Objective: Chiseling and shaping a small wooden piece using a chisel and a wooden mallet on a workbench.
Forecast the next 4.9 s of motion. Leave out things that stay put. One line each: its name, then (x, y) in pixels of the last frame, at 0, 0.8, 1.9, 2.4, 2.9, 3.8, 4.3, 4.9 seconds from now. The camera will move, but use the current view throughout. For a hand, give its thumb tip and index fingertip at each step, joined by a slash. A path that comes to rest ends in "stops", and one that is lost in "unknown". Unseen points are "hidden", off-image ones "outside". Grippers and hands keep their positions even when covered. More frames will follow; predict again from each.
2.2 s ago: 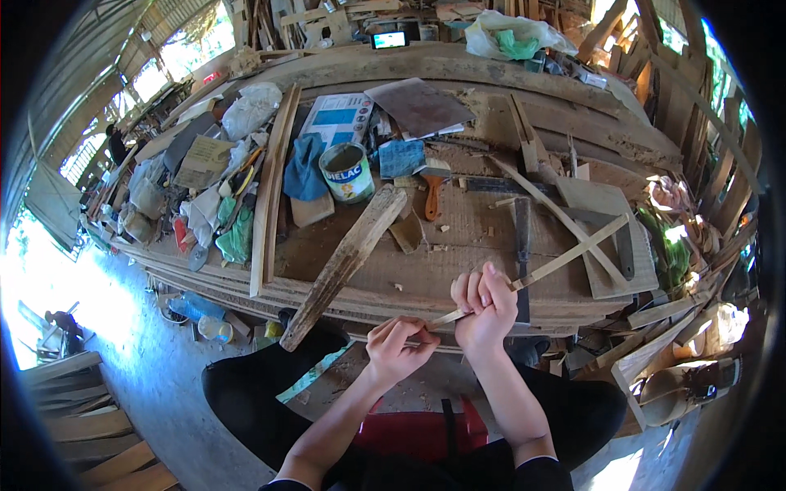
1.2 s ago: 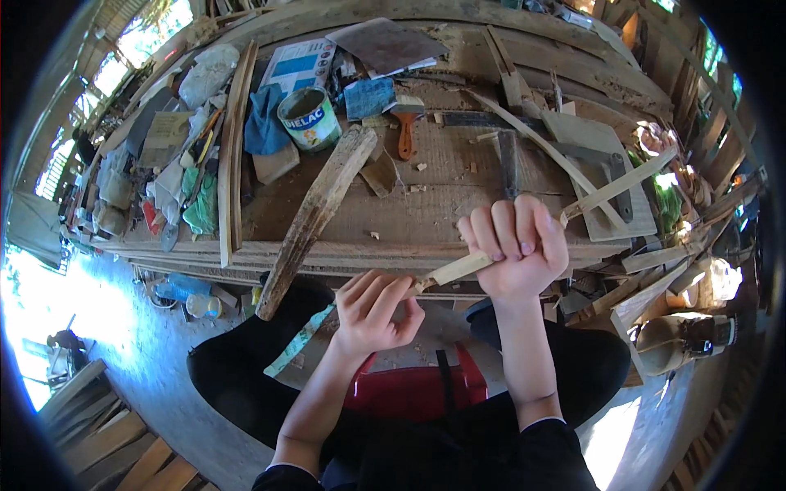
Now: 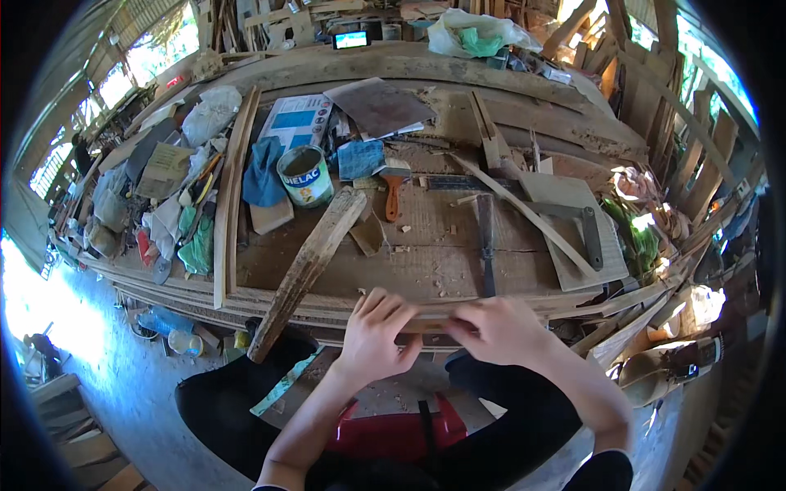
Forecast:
thin notched wooden strip: (491, 317) (553, 211) (488, 241) (481, 238) (446, 245) (400, 233) (409, 215) (418, 205)
wooden-handled chisel: (486, 252) (470, 254) (445, 312) (447, 316) (432, 323) (400, 300) (403, 292) (408, 297)
left hand: (408, 330)/(413, 311) (447, 253)/(450, 239) (437, 325)/(445, 346) (439, 334)/(447, 348) (434, 341)/(445, 350) (407, 313)/(429, 329) (410, 304)/(424, 321) (412, 305)/(427, 323)
right hand: (452, 326)/(465, 320) (556, 215)/(549, 218) (488, 253)/(483, 230) (479, 255)/(475, 223) (430, 283)/(440, 239) (389, 246)/(398, 233) (405, 231)/(406, 213) (406, 225)/(418, 198)

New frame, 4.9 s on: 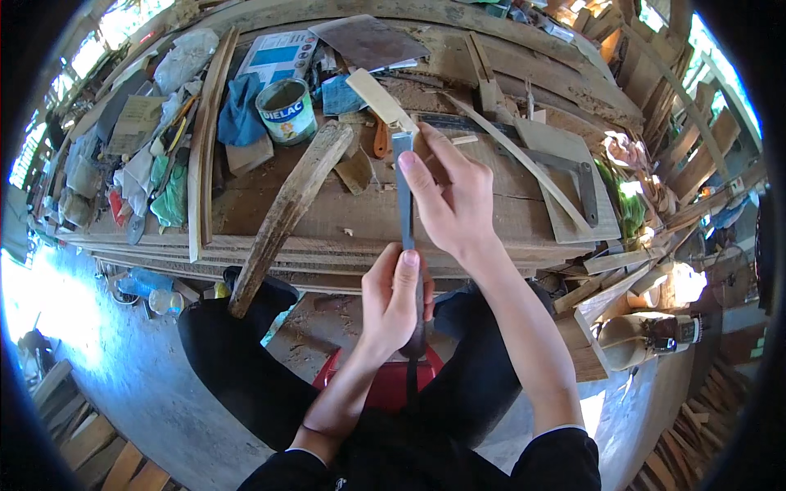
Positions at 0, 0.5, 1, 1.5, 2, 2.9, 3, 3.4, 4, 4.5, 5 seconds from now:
thin notched wooden strip: (418, 137) (417, 132) (356, 236) (365, 246) (364, 238) (373, 231) (385, 228) (382, 240) (388, 247) (392, 253) (411, 243)
wooden-handled chisel: (408, 239) (402, 226) (300, 250) (292, 271) (287, 265) (292, 253) (284, 248) (284, 246) (287, 247) (309, 244) (318, 237)
left hand: (407, 248)/(422, 268) (410, 238)/(412, 253) (351, 240)/(341, 228) (336, 248)/(340, 246) (333, 239)/(329, 247) (321, 242)/(320, 228) (313, 236)/(314, 218) (314, 229)/(321, 226) (320, 229)/(321, 238) (341, 225)/(341, 235) (350, 220)/(354, 226)
right hand: (405, 158)/(417, 130) (421, 142)/(405, 163) (360, 230)/(364, 229) (347, 244)/(354, 255) (349, 233)/(352, 244) (367, 223)/(360, 244) (377, 216)/(368, 229) (367, 239)/(389, 246) (366, 242)/(366, 240) (389, 256)/(390, 254) (412, 222)/(401, 207)

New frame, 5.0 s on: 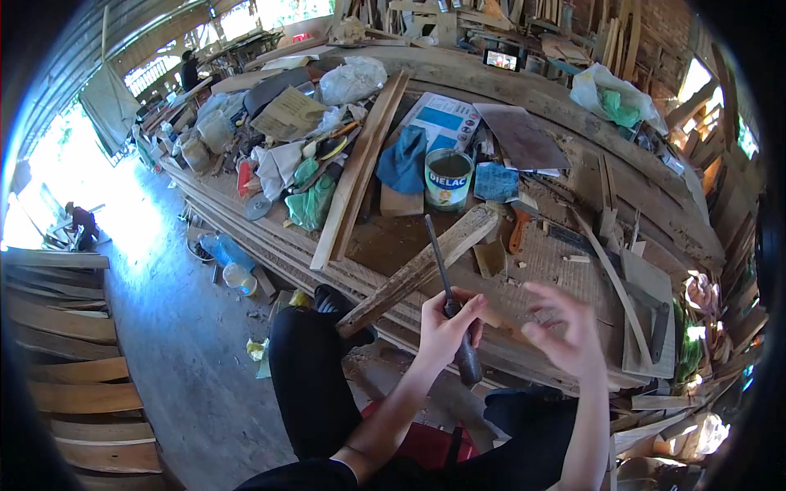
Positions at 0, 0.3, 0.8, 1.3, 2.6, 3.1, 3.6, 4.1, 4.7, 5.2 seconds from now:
thin notched wooden strip: (522, 334) (512, 327) (524, 331) (527, 319) (552, 303) (514, 327) (555, 296) (561, 291) (546, 278) (560, 284)
wooden-handled chisel: (450, 301) (438, 300) (444, 305) (447, 301) (519, 341) (492, 339) (519, 342) (530, 351) (526, 342) (540, 347)
left hand: (483, 298)/(481, 303) (469, 293)/(467, 300) (467, 292)/(466, 303) (455, 285)/(467, 294) (507, 342)/(506, 377) (485, 331)/(492, 366) (507, 337)/(506, 376) (518, 346)/(516, 389) (519, 339)/(522, 378) (531, 345)/(528, 388)
right hand: (534, 318)/(530, 304) (506, 326)/(506, 320) (509, 325)/(508, 316) (519, 317)/(517, 311) (523, 308)/(538, 283) (492, 319)/(505, 317) (553, 310)/(538, 304) (549, 313)/(551, 286) (543, 298)/(537, 295) (557, 309)/(543, 282)

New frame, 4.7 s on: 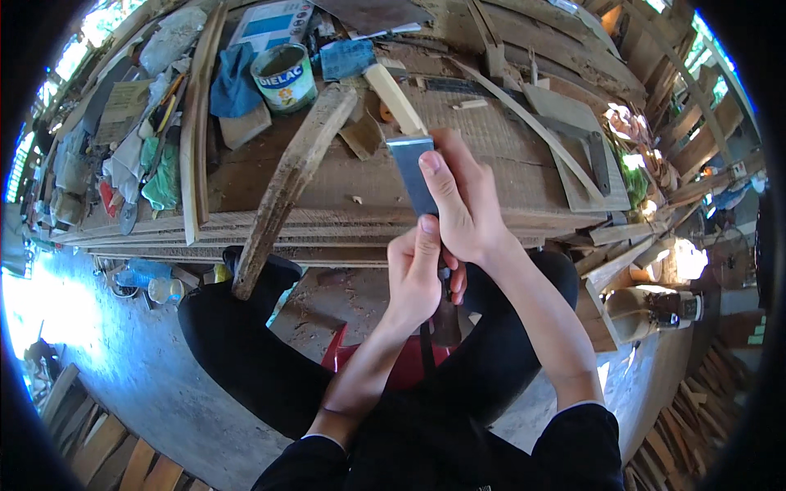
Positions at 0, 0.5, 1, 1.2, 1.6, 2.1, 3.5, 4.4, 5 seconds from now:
thin notched wooden strip: (421, 133) (443, 133) (416, 143) (395, 155) (407, 168) (479, 145) (451, 202) (430, 189) (434, 193)
wooden-handled chisel: (430, 221) (451, 220) (423, 228) (404, 216) (405, 212) (383, 119) (408, 150) stops
left hand: (420, 220)/(449, 263) (438, 222)/(460, 273) (405, 232)/(438, 282) (403, 237)/(442, 278) (403, 235)/(437, 247) (387, 132)/(373, 134) (376, 202)/(384, 182) (364, 202)/(382, 173) (373, 210)/(382, 185)
right hand: (425, 159)/(419, 158) (450, 166)/(422, 139) (410, 186)/(416, 142) (395, 195)/(401, 152) (402, 188)/(402, 161) (473, 132)/(474, 155) (425, 185)/(411, 199) (431, 196)/(425, 177) (436, 202)/(425, 182)

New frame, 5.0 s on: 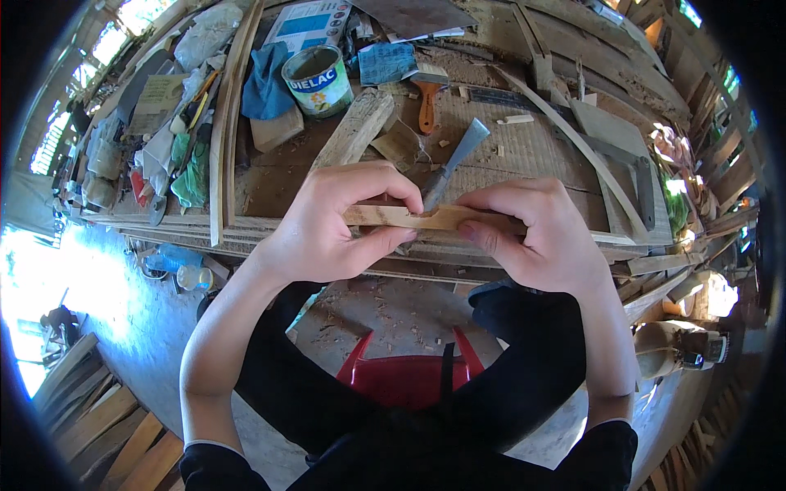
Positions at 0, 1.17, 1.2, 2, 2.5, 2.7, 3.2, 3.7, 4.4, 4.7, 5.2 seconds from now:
thin notched wooden strip: (473, 221) (530, 193) (528, 193) (495, 182) (491, 184) stops
wooden-handled chisel: (442, 180) (420, 149) (410, 145) (468, 151) (483, 138) (499, 119) (510, 132) (517, 139) (519, 138) (517, 141) (506, 141)
left hand: (405, 234)/(416, 208) (374, 184)/(362, 151) (360, 164)/(350, 139) (466, 104)/(462, 113) (500, 86)/(496, 103) (559, 119)/(535, 98) (437, 199)/(427, 184) stops
right hand: (474, 231)/(463, 207) (506, 189)/(501, 180) (504, 190)/(499, 180) (471, 195)/(470, 181) (478, 176)/(466, 144) (470, 150)/(452, 116) (458, 126)/(486, 147) (483, 116)/(508, 146) (490, 115)/(511, 141) (485, 119)/(507, 144) (467, 124)/(496, 148)

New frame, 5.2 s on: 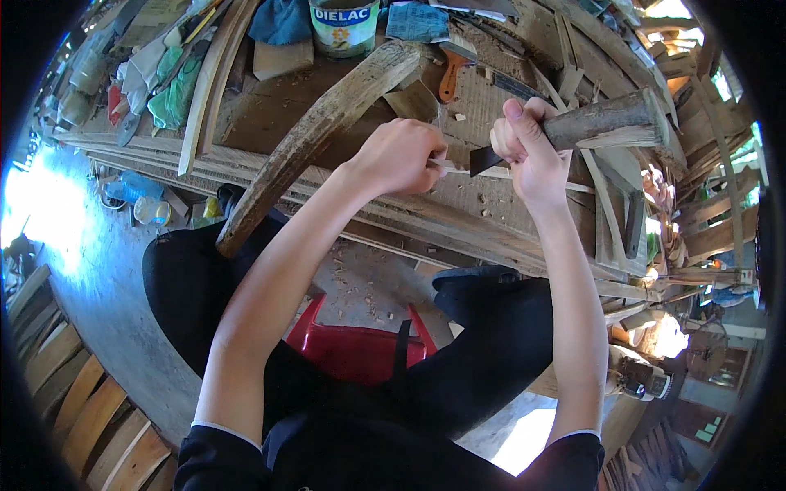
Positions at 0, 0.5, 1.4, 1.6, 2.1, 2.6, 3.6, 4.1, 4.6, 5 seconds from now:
thin notched wooden strip: (497, 173) (494, 172) (526, 177) (526, 177) (526, 177) (526, 177) (526, 177) (507, 171) stops
wooden-handled chisel: (547, 135) (530, 133) (518, 126) (507, 108) (504, 89) (515, 99) (553, 146) (539, 142) (552, 140) (547, 141)
long wooden club mallet: (312, 133) (312, 133) (324, 120) (313, 73) outside outside (366, 95) (345, 107) stops
left hand: (435, 170)/(428, 159) (441, 174)/(434, 161) (345, 136)/(308, 112) (352, 86)/(318, 57) (527, 53)/outside unknown
right hand: (512, 105)/(529, 139) (489, 109)/(511, 140) (469, 108)/(484, 133) (463, 103)/(477, 120) (455, 90)/(468, 106) (459, 90)/(477, 110) (528, 124)/(528, 143) (536, 121)/(516, 134) (547, 121)/(532, 129) (541, 122)/(524, 129)

